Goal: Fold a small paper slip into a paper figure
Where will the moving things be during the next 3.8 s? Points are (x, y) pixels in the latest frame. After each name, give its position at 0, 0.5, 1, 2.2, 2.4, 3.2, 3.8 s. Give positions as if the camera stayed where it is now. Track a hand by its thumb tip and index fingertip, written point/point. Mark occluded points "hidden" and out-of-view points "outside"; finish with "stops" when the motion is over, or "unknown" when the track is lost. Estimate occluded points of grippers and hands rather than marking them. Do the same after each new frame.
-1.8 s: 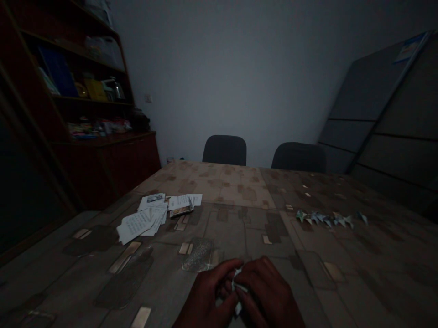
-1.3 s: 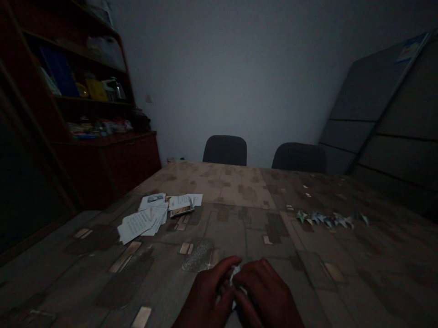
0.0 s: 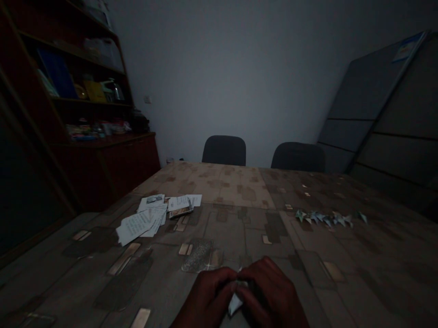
small white folded paper slip: (235, 299) (238, 302) (237, 290) (237, 283) (237, 282) (237, 287) (235, 285)
left hand: (238, 282)/(245, 294) (242, 285)/(247, 304) (240, 274)/(236, 286) (234, 284)/(236, 280) (235, 282)/(237, 278) (232, 272)/(241, 267) (229, 278)/(236, 263)
right hand: (241, 285)/(238, 284) (243, 284)/(246, 294) (245, 276)/(246, 288) (253, 289)/(244, 290) (252, 286)/(243, 288) (247, 282)/(240, 286) (250, 284)/(239, 284)

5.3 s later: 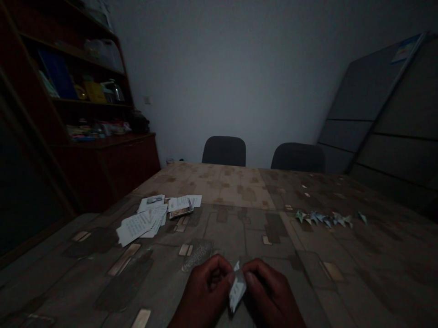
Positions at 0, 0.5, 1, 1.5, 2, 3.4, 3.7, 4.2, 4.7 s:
left hand: (236, 273)/(233, 284) (235, 279)/(239, 288) (233, 285)/(241, 274) (233, 285)/(239, 273) (236, 270)/(238, 272) (238, 283)/(244, 282) (238, 278)/(244, 284) (237, 268)/(239, 284) (239, 272)/(240, 285)
right hand: (247, 274)/(239, 286) (248, 284)/(243, 288) (250, 286)/(244, 290) (248, 287)/(241, 294) (251, 283)/(244, 288) (248, 277)/(247, 289) (247, 278)/(242, 288) (245, 271)/(240, 282) (239, 273)/(243, 283)

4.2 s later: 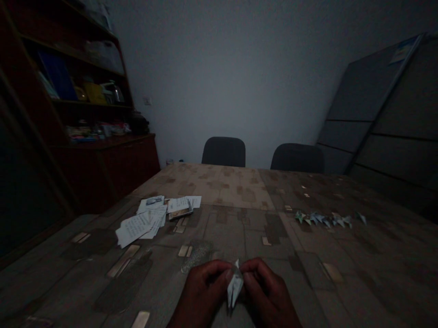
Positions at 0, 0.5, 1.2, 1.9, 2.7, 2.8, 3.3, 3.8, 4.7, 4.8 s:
left hand: (236, 269)/(238, 285) (239, 273)/(239, 286) (234, 275)/(233, 280) (240, 293)/(238, 268) (238, 276)/(239, 268) (236, 271)/(238, 269) (241, 287)/(237, 274) (239, 276)/(233, 288) (235, 267)/(233, 287) (236, 268)/(233, 289)
right hand: (244, 271)/(239, 283) (238, 274)/(242, 284) (238, 280)/(240, 287) (242, 277)/(243, 286) (243, 270)/(241, 282) (244, 270)/(242, 282) (243, 275)/(244, 286) (243, 274)/(242, 292) (242, 274)/(240, 287) (243, 273)/(241, 288)

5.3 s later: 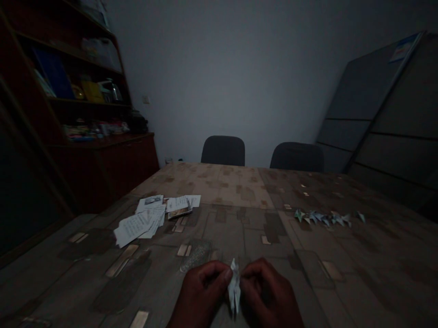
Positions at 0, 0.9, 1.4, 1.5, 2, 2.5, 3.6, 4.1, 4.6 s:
small white folded paper slip: (234, 287) (236, 283) (236, 280) (237, 282) (239, 288) (239, 293) (237, 293) (238, 295) (239, 301)
left hand: (232, 268)/(233, 286) (233, 267)/(234, 286) (236, 272)/(240, 282) (237, 273)/(240, 285) (238, 282)/(241, 290) (235, 285)/(241, 295) (234, 279)/(231, 291) (237, 278)/(236, 290) (237, 290)/(239, 296)

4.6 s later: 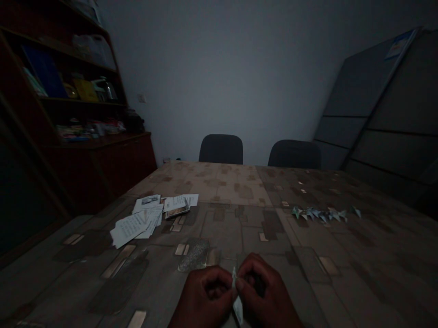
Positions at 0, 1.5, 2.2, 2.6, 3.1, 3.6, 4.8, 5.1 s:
small white folded paper slip: (237, 298) (236, 305) (235, 295) (236, 287) (236, 287) (235, 295) (230, 270) (230, 270)
left hand: (235, 287)/(237, 294) (235, 293)/(230, 299) (231, 293)/(226, 286) (239, 288)/(232, 285) (239, 289)/(233, 300) (236, 283)/(232, 298) (231, 271)/(222, 280) (231, 270)/(224, 276)
right hand: (241, 283)/(241, 289) (238, 284)/(239, 288) (242, 276)/(242, 275) (240, 277)/(242, 281) (238, 281)/(238, 283) (238, 276)/(243, 287) (231, 283)/(238, 299) (232, 283)/(239, 299)

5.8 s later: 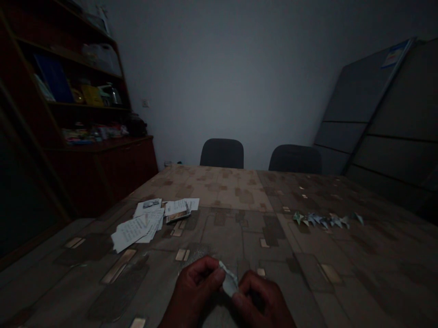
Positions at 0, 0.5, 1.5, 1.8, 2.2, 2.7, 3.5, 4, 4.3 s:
small white folded paper slip: (229, 280) (229, 282) (235, 302) (234, 294) (235, 294) (236, 305) (236, 287) (241, 288) (238, 284)
left hand: (226, 267)/(223, 278) (226, 266)/(223, 275) (230, 281)/(227, 296) (229, 277)/(225, 291) (232, 281)/(228, 295) (237, 290)/(231, 303) (230, 277)/(224, 292) (229, 297)/(239, 295) (234, 294)/(236, 300)
right hand: (233, 292)/(240, 309) (233, 295)/(242, 309) (241, 295)/(243, 302) (234, 289)/(236, 302) (234, 289)/(242, 312) (242, 295)/(243, 315) (248, 285)/(256, 309) (255, 288)/(255, 297) (244, 290)/(246, 295)

